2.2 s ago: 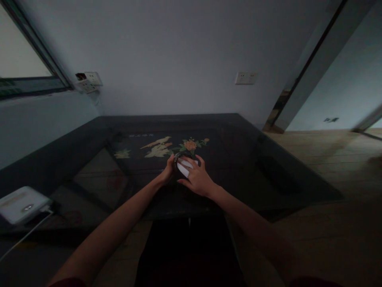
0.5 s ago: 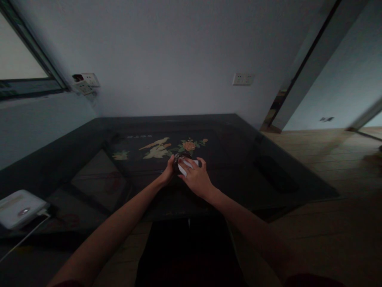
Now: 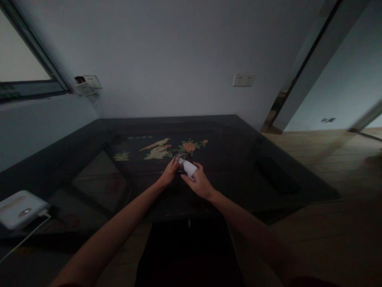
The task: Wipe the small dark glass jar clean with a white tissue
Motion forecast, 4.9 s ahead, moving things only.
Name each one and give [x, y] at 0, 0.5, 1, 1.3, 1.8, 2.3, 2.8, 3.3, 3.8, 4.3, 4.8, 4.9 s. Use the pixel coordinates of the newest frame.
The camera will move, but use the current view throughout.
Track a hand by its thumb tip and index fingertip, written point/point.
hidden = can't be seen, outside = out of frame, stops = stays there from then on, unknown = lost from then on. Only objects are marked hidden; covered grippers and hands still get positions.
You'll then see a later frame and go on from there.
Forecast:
small dark glass jar: [182, 162] [183, 163] [183, 162] [182, 161] [177, 156] [178, 157] [185, 161] [177, 155] [180, 154] [184, 158] [179, 156] [180, 155]
white tissue: [189, 168] [195, 166] [193, 165] [191, 168] [203, 157] [202, 158] [200, 154] [186, 159] [189, 153] [193, 152] [189, 154] [189, 154]
left hand: [178, 161]/[185, 157] [185, 175]/[187, 153] [185, 164]/[183, 151] [186, 168]/[183, 152] [170, 150]/[178, 147] [183, 160]/[178, 148] [187, 161]/[186, 153] [180, 156]/[178, 149] [185, 160]/[179, 147] [190, 169]/[184, 149] [185, 159]/[181, 149] [184, 158]/[181, 150]
right hand: [181, 176]/[180, 169] [187, 176]/[183, 165] [184, 173]/[182, 165] [184, 173]/[182, 168] [201, 157]/[199, 154] [198, 159]/[197, 154] [201, 157]/[198, 153] [194, 159]/[184, 154] [189, 157]/[189, 146] [197, 154]/[192, 146] [187, 158]/[190, 146] [187, 158]/[190, 145]

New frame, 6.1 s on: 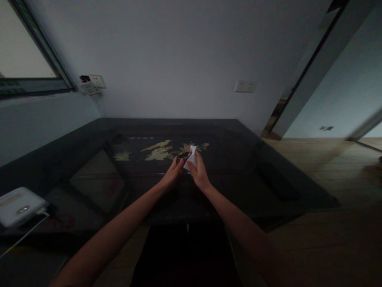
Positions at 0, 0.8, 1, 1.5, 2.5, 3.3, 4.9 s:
white tissue: [191, 158] [191, 161] [191, 162] [193, 163] [191, 168] [196, 162] [200, 152]
left hand: [184, 160]/[185, 154] [188, 166]/[181, 149] [188, 165]/[180, 148] [190, 170]/[183, 149] [187, 166]/[181, 149] stops
right hand: [189, 161]/[192, 149] [191, 158]/[189, 149] [192, 157]/[188, 150] [198, 154]/[190, 152] [195, 155]/[188, 153] [199, 155]/[191, 151] [198, 157]/[193, 148]

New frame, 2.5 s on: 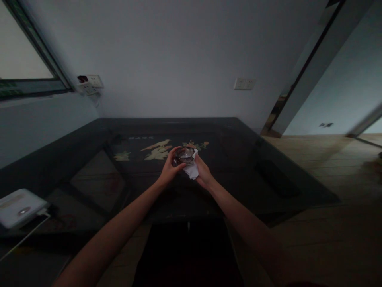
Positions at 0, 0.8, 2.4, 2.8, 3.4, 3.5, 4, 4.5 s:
white tissue: [192, 167] [196, 160] [200, 151] [200, 152] [198, 154] [197, 155] [193, 160] [196, 156]

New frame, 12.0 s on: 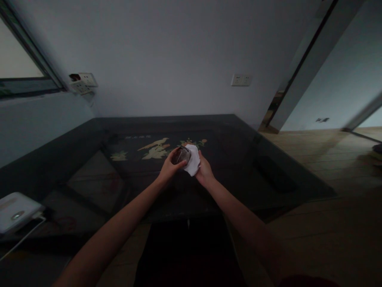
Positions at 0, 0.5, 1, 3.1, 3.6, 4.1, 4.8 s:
small dark glass jar: [181, 155] [171, 150] hidden hidden hidden hidden [179, 157]
white tissue: [192, 160] [175, 161] [176, 155] [176, 154] [177, 154] [173, 158] [185, 154]
left hand: [186, 161]/[180, 148] [170, 150]/[178, 148] [178, 154]/[184, 147] [181, 160]/[181, 148] [183, 161]/[181, 149] unknown
right hand: [197, 150]/[189, 150] [178, 168]/[179, 150] [174, 168]/[182, 146] [178, 164]/[179, 148] [179, 164]/[181, 147] [173, 171]/[171, 156] [188, 160]/[189, 144]

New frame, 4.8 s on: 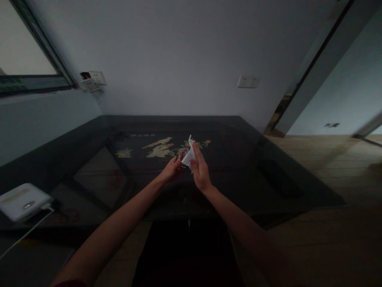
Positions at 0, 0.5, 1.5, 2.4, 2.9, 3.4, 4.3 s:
small dark glass jar: [183, 157] hidden hidden [179, 154] [173, 152] [173, 151] [173, 148]
white tissue: [189, 154] [183, 156] [180, 160] [183, 158] [178, 165] [175, 162] [173, 168]
left hand: [185, 160]/[190, 155] [188, 161]/[189, 152] [182, 155]/[186, 150] [185, 157]/[185, 150] [174, 150]/[181, 151] unknown
right hand: [192, 160]/[194, 144] [187, 163]/[182, 149] [182, 168]/[185, 150] [182, 166]/[186, 147] [181, 169]/[180, 153] [181, 168]/[182, 149] [180, 171]/[179, 153]

